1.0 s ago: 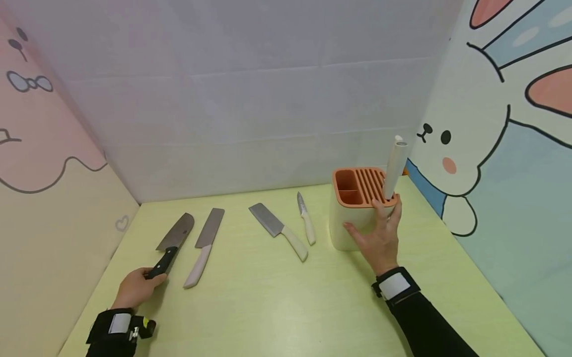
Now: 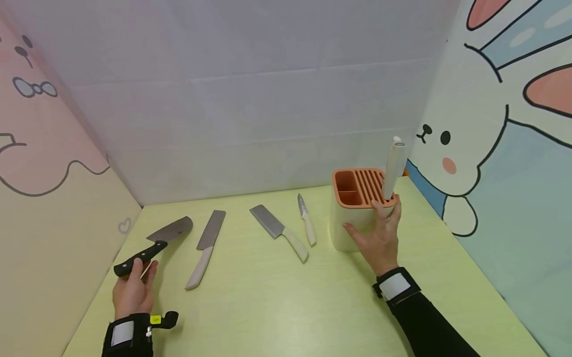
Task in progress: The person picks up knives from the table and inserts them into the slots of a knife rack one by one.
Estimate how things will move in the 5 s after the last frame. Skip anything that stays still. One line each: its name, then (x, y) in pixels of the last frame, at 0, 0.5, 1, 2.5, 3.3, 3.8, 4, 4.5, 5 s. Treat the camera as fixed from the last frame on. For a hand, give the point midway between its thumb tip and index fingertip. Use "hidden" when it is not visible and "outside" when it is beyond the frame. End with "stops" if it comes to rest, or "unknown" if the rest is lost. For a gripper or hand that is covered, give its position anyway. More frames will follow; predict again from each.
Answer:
black-handled chef's knife: (159, 243) (157, 247) (159, 248) (230, 215) (261, 229) (276, 205) (288, 188) (312, 169) (323, 155)
left hand: (137, 259) (126, 262) (138, 260) (196, 210) (246, 219) (262, 201) (274, 185) (303, 165) (322, 152)

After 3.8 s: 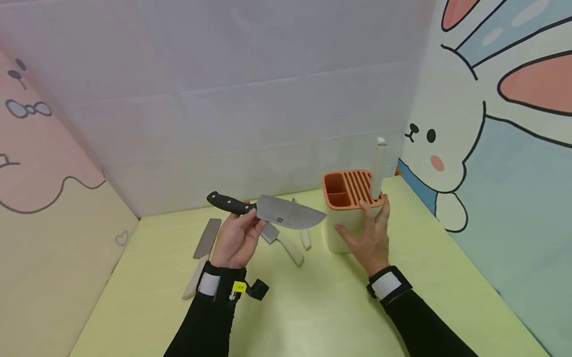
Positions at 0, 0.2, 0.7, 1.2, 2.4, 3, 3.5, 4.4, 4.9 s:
black-handled chef's knife: (265, 209) (276, 192) (299, 172) (309, 158) (346, 148) (354, 149) (359, 157) (365, 174) (365, 178)
left hand: (251, 206) (263, 190) (290, 169) (308, 155) (349, 145) (359, 149) (361, 154) (366, 174) (365, 179)

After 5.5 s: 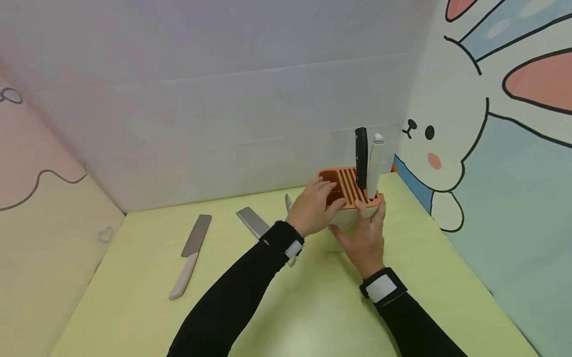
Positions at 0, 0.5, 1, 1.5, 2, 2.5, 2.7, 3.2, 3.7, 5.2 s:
small white-handled paring knife: (289, 204) (289, 204) (289, 204) (289, 204) (289, 204) (289, 204) (289, 204) (289, 204) (287, 222) (300, 258)
left hand: (339, 192) (337, 206) (338, 204) (337, 204) (335, 205) (290, 232) (278, 245) (275, 274) (275, 282) (275, 282)
right hand: (341, 214) (342, 214) (343, 214) (342, 214) (342, 214) (342, 217) (335, 231) (292, 252) (286, 244) (319, 290)

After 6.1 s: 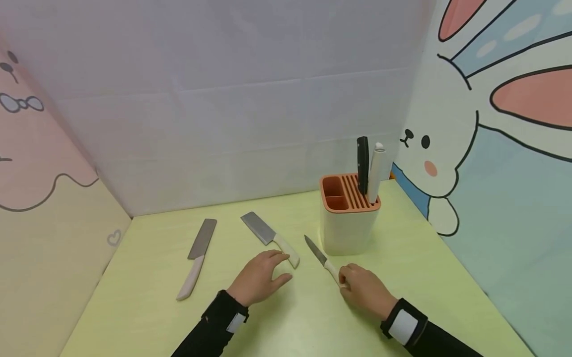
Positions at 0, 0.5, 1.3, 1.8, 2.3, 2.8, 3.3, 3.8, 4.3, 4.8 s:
small white-handled paring knife: (326, 263) (328, 263) (320, 264) (314, 263) (312, 268) (315, 253) (325, 253) (328, 253) (337, 240) (358, 217)
left hand: (289, 267) (287, 272) (293, 256) (298, 261) (297, 270) (302, 262) (312, 261) (313, 262) (303, 254) (308, 228)
right hand: (341, 286) (341, 279) (336, 280) (337, 273) (335, 268) (352, 235) (331, 248) (328, 248) (337, 236) (356, 209)

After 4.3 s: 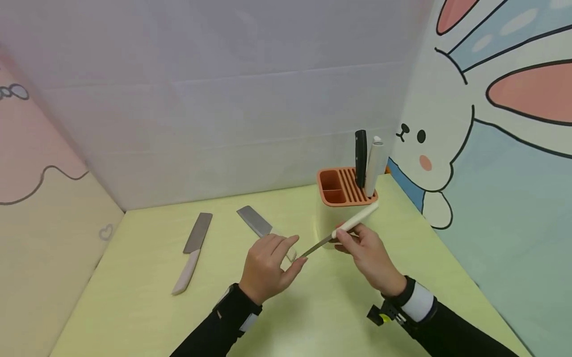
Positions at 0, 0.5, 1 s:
small white-handled paring knife: (335, 234) (357, 210) (377, 194)
left hand: (302, 248) (306, 222) (332, 210)
right hand: (335, 230) (354, 203) (370, 189)

